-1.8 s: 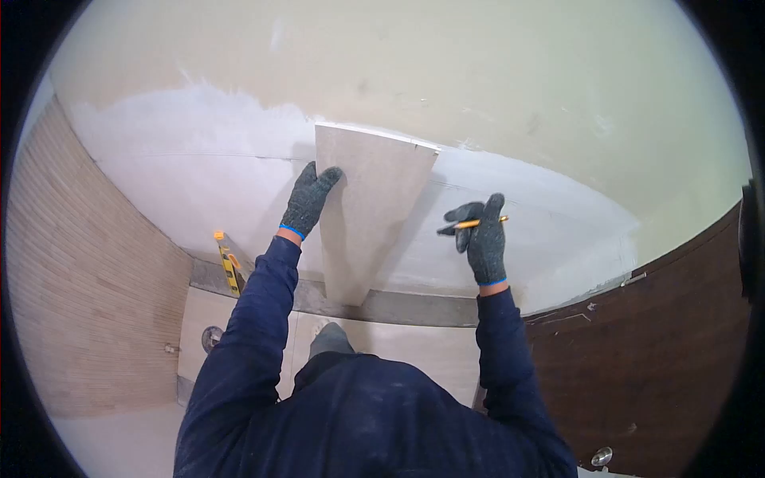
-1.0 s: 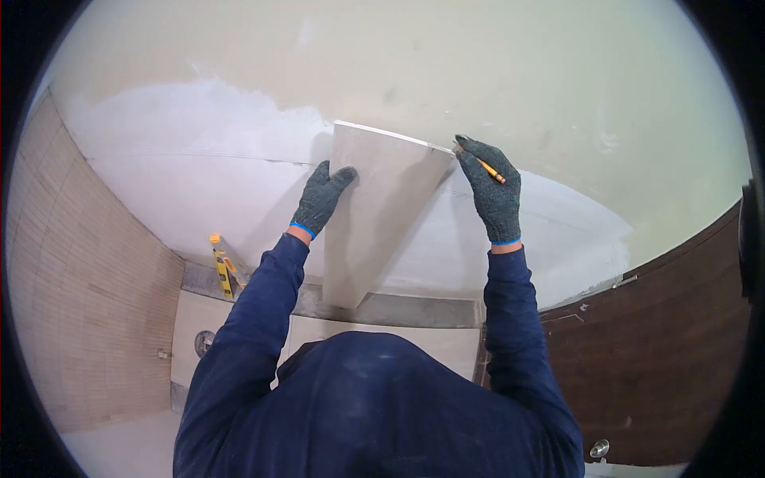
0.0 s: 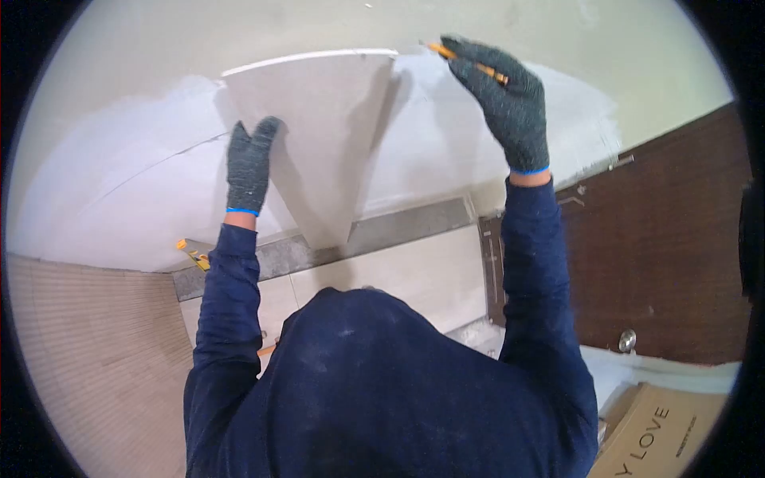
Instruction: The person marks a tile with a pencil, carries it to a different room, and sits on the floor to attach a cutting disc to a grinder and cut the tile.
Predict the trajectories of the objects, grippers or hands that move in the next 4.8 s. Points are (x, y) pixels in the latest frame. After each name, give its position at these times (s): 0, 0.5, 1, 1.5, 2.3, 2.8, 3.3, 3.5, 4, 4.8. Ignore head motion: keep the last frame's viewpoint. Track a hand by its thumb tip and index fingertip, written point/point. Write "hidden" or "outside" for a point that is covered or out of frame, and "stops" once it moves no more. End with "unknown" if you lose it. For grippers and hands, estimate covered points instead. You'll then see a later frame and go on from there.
long beige tile: (323, 141) (314, 148) (313, 146) (315, 145) (315, 154) (321, 161) stops
yellow pencil: (466, 63) (417, 70) (406, 72) (391, 44) outside (212, 78) (218, 74) (214, 76) (209, 81) (212, 86)
right hand: (455, 67)/(454, 46) (403, 75)/(397, 51) (397, 75)/(389, 55) unknown

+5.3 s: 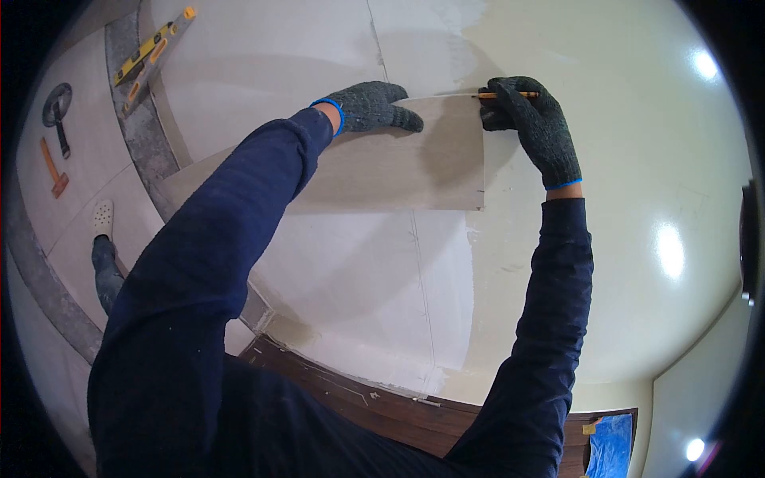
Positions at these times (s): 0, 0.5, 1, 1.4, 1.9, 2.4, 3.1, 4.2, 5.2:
yellow pencil: (506, 94) (506, 97) (506, 101) (506, 100) (507, 111) (507, 118) (507, 171) (508, 183) (510, 107)
right hand: (504, 85)/(492, 86) (506, 88)/(493, 87) (502, 91)/(492, 92) (502, 89)/(492, 92) (503, 100)/(494, 102) (505, 111)/(496, 112) (506, 161)/(497, 164) (505, 173)/(498, 174) (510, 95)/(500, 99)

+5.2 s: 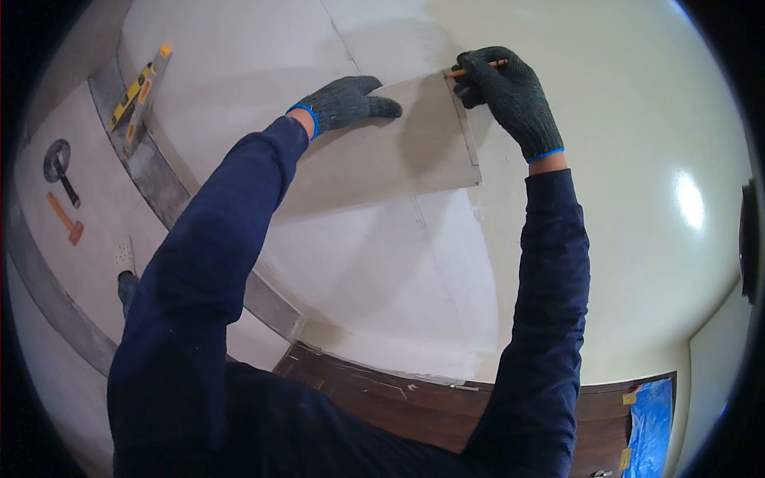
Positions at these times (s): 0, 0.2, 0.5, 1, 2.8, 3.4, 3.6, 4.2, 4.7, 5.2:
long beige tile: (359, 161) (360, 162) (375, 161) (353, 168) (315, 155) (329, 158) (331, 153) (360, 154) (356, 158) (350, 178)
yellow pencil: (478, 68) (508, 116) (578, 290) (603, 449) hidden hidden hidden hidden hidden hidden
dark wooden door with blue film on one side: (436, 412) (436, 412) (436, 412) (436, 412) (436, 412) (402, 446) (412, 445) (419, 415) (452, 403) (450, 380)
left hand: (400, 115)/(376, 86) (403, 114)/(379, 103) (401, 113)/(377, 95) (386, 103)/(368, 91) (333, 83)/(351, 74) (357, 100)/(362, 93) (352, 98)/(361, 86) (335, 101)/(371, 95) (344, 100)/(371, 96) (345, 119)/(355, 114)
right hand: (473, 56)/(467, 63) (501, 104)/(497, 114) (595, 282)/(594, 255) (569, 475)/(616, 443) outside outside outside (370, 477)/outside (382, 396)/(383, 432) (364, 270)/(377, 285)

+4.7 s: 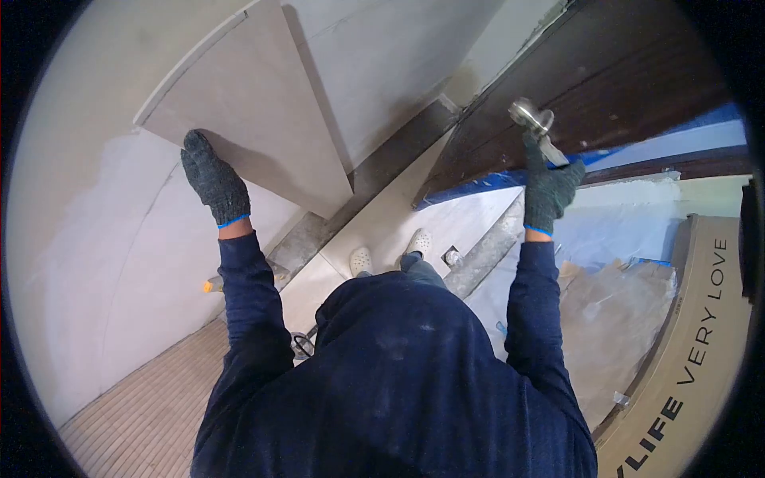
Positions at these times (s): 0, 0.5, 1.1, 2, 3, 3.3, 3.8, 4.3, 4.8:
long beige tile: (263, 119) (284, 134) (365, 165) (642, 64) (650, 30) (655, 30) (674, 51) (692, 95) (703, 143)
dark wooden door with blue film on one side: (574, 102) (546, 92) (546, 92) (546, 92) (546, 92) hidden hidden hidden hidden
left hand: (208, 156)/(196, 133) (227, 163)/(218, 148) (313, 203)/(300, 180) (644, 59)/(662, 47) unknown
right hand: (529, 141)/(566, 158) (380, 142)/(403, 113) (397, 166)/(413, 135) (601, 162)/(591, 154) (631, 55)/(627, 56) (635, 50)/(630, 50) (662, 75)/(660, 78) (682, 117)/(680, 119) (706, 163)/(703, 166)

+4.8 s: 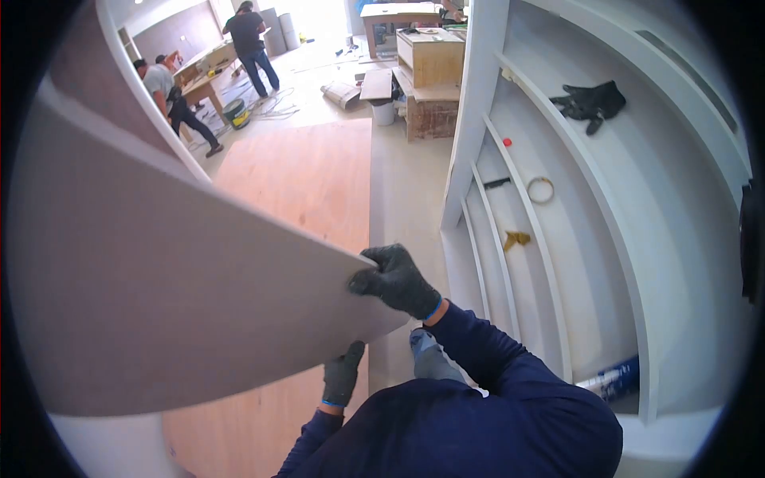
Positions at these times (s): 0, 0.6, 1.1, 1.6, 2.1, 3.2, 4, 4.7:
long beige tile: (203, 299) (300, 169) (313, 73) (335, 43) (318, 38) (267, 21) (288, 8) (304, 6)
left hand: (358, 351)/(354, 340) (357, 199)/(360, 190) (341, 100)/(338, 97) (337, 68)/(332, 68) (319, 60)/(314, 60) (279, 36)/(278, 37) (290, 23)/(290, 23) (296, 16)/(296, 17)
right hand: (344, 282)/(353, 279) (329, 109)/(341, 114) (331, 42)/(339, 42) (336, 15)/(340, 18) (320, 14)/(323, 17) (285, 16)/(286, 17) (297, 8)/(298, 10) (305, 8)/(304, 10)

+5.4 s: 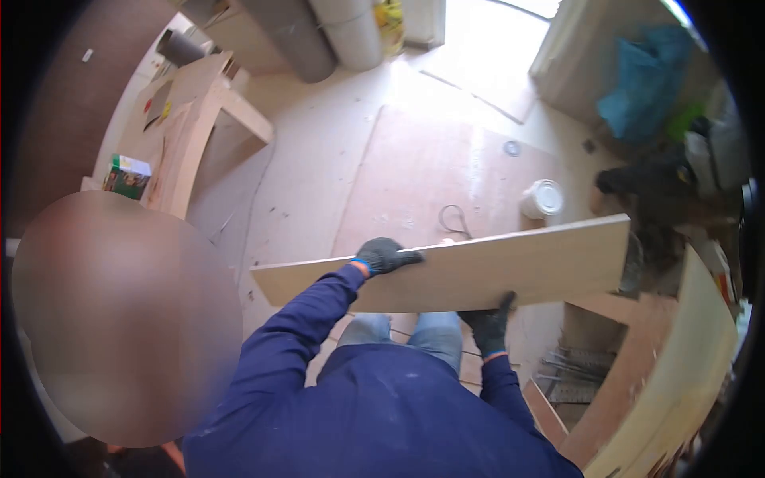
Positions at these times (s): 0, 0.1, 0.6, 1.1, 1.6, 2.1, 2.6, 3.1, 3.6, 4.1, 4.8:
long beige tile: (448, 275) (439, 261) (432, 221) (451, 190) (459, 187) (451, 176) (448, 180) (449, 180) (458, 186) (470, 190) (470, 190)
teal corded angle grinder: (480, 303) (480, 303) (480, 303) (480, 303) (480, 303) (480, 303) (485, 289) (481, 286) (489, 283) stops
left hand: (422, 257)/(396, 264) (431, 234)/(405, 243) (427, 192)/(407, 196) (429, 171)/(412, 170) (437, 164)/(421, 162) (435, 163)/(419, 161) (434, 164)/(421, 158) (433, 167)/(421, 159) (430, 167)/(421, 161) (412, 151)/(407, 152) (386, 182)/(378, 175)
right hand: (518, 297)/(488, 282) (535, 274)/(512, 260) (507, 236)/(486, 238) (488, 210)/(469, 212) (487, 208)/(471, 212) (450, 225)/(458, 218) (479, 263)/(479, 269) (492, 316)/(490, 322) (516, 268)/(521, 273) (528, 199)/(553, 200) (549, 223)/(564, 202)

